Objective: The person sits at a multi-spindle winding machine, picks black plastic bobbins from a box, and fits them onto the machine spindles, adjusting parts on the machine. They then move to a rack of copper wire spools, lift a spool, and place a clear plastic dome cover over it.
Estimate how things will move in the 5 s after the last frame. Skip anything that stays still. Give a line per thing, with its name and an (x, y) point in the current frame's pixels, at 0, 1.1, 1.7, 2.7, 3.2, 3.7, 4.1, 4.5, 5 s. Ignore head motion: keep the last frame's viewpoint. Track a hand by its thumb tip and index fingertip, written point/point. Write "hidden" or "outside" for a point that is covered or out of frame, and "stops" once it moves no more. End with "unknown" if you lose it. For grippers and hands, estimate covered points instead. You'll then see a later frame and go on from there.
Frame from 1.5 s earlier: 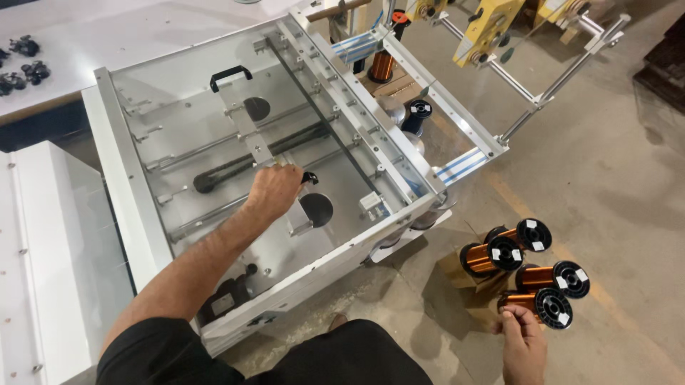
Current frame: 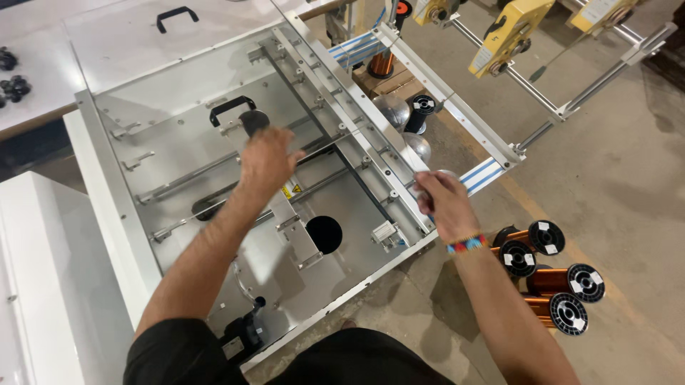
clear sliding lid with two black handles: (205, 66) (205, 66) (205, 67) (186, 179) (151, 267) (215, 307) (234, 272) (226, 287) (226, 287)
thin copper wire strand: hidden hidden (426, 198) (586, 206) (607, 184) hidden hidden hidden hidden
left hand: (298, 155)/(285, 135) (252, 174)/(233, 144) (239, 109)/(230, 103) (261, 243)/(250, 230) (267, 341)/(252, 324) outside/(338, 378) outside/(385, 381) outside outside
right hand: (423, 177)/(418, 181) (307, 115)/(309, 117) (437, 206)/(430, 208) (613, 217)/(604, 216) (625, 186)/(616, 186) (444, 183)/(444, 178) (323, 144)/(327, 139) (493, 244)/(497, 231) outside

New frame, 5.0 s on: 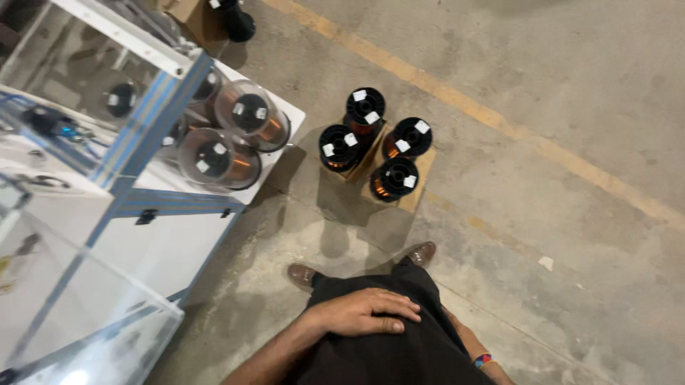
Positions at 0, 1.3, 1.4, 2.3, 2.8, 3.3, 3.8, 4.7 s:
full copper wire spool: (407, 140) (399, 140) (399, 141) (425, 86) (334, 48) outside outside outside
left hand: (404, 334)/(421, 323) (424, 146)/(405, 147) (422, 148)/(404, 146) (445, 74)/(429, 89) (351, 33)/(344, 48) outside outside (199, 7)/(200, 12)
right hand: (439, 314)/(439, 301) (532, 103)/(530, 108) (524, 85)/(521, 91) outside outside outside outside outside

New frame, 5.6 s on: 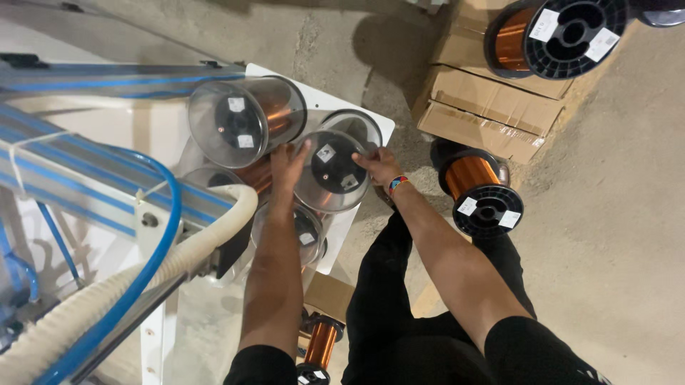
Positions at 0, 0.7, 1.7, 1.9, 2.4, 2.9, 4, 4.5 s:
empty black spool: (342, 158) (342, 158) (342, 158) (342, 158) (342, 158) (340, 156) (568, 173) (613, 211)
clear plastic cylinder sleeve: (339, 158) (347, 184) (404, 266) (405, 263) (414, 267) (394, 270) (328, 161) (330, 160)
clear plastic dome cap: (331, 172) (297, 233) (392, 340) (397, 356) outside (360, 381) (376, 225) (376, 222)
left hand: (321, 124)/(297, 126) (319, 185)/(296, 177) (422, 306)/(398, 300) (430, 336)/(410, 339) (381, 350)/(361, 330) (353, 332)/(351, 337) (333, 196)/(335, 212) (340, 189)/(342, 203)
right hand: (320, 133)/(348, 142) (370, 203)/(384, 202) (347, 288)/(335, 257) (358, 271)/(344, 262) (367, 271)/(359, 249) (345, 163)/(353, 160) (618, 233)/(612, 218) (659, 263)/(652, 246)

